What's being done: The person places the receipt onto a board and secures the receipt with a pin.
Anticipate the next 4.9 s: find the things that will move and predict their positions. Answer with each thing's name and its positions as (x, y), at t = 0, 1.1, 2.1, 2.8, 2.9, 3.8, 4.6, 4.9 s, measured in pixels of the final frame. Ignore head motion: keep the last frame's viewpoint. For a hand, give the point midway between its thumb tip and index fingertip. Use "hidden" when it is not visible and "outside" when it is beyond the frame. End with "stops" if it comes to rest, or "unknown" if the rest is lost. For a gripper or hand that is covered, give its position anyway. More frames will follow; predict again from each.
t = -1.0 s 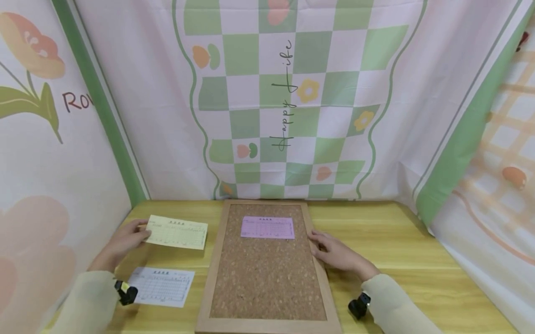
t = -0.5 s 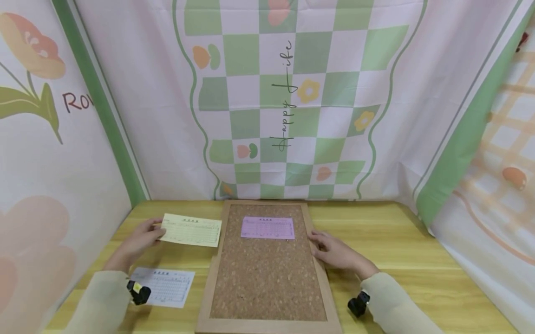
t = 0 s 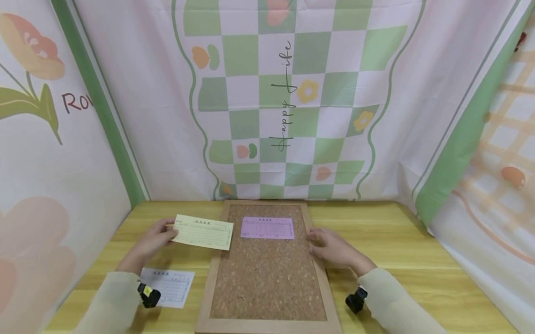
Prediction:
yellow receipt: (202, 233) (238, 239) (256, 239) (264, 243) (266, 244) (268, 252) stops
left hand: (189, 226) (224, 231) (242, 233) (248, 242) (249, 243) (249, 252) stops
right hand: (319, 240) (298, 242) (294, 243) (305, 246) (306, 247) (309, 253) stops

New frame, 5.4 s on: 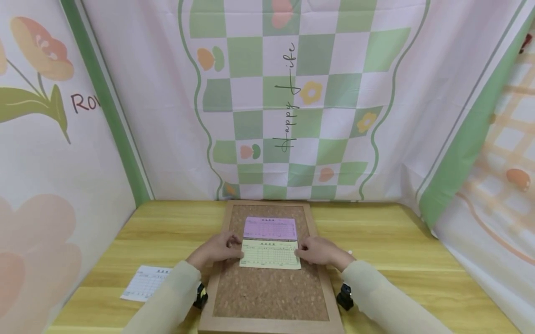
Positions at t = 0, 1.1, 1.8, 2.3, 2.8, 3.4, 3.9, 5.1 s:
right hand: (312, 255) (312, 255) (318, 248) (337, 245) (357, 247) (361, 251) stops

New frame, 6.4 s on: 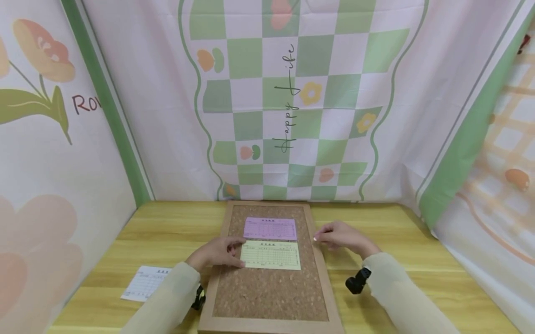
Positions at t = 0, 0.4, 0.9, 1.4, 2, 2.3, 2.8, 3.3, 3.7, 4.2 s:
white push pin: (315, 238) (300, 238) (282, 239) (269, 239) stops
right hand: (326, 237) (311, 236) (294, 237) (280, 237) stops

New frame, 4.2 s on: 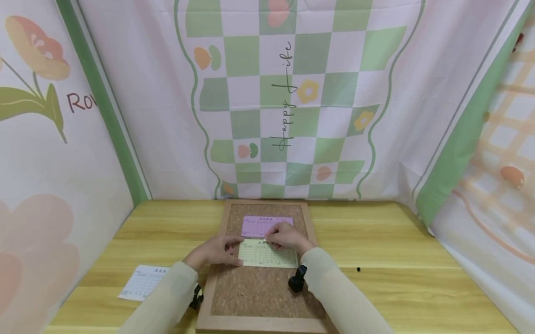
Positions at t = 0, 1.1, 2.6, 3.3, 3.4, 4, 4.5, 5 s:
right hand: (276, 239) (277, 240) (276, 239) (282, 241) (285, 242) (306, 247) (317, 252) (326, 259)

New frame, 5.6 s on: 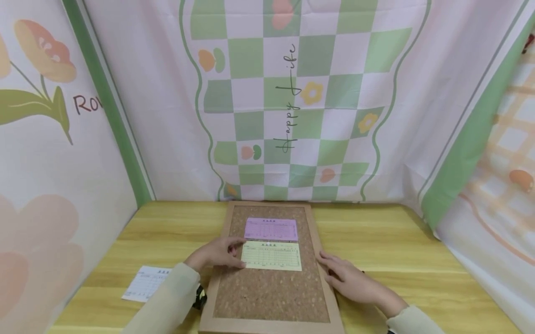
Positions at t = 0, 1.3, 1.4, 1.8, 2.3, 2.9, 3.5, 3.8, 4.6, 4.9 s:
white receipt: (151, 282) (151, 282) (151, 282) (151, 282) (151, 282) (163, 287) (163, 288) (162, 288) (161, 281) (163, 278)
left hand: (257, 252) (194, 261) (188, 261) (169, 265) (164, 270) (162, 277) (162, 278) (162, 277) (162, 269) (162, 266)

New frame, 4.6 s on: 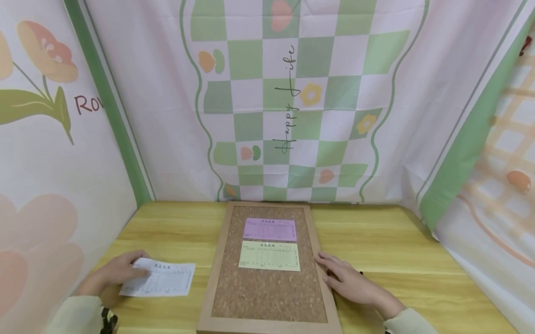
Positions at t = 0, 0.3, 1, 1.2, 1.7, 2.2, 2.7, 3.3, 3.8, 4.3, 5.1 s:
white receipt: (159, 278) (160, 275) (164, 265) (165, 264) (171, 259) (190, 258) (213, 257) (237, 260) (250, 263) (259, 264) (264, 266)
left hand: (161, 268) (161, 266) (166, 255) (167, 254) (171, 250) (189, 250) (214, 248) (236, 251) (248, 254) (258, 253) (264, 253)

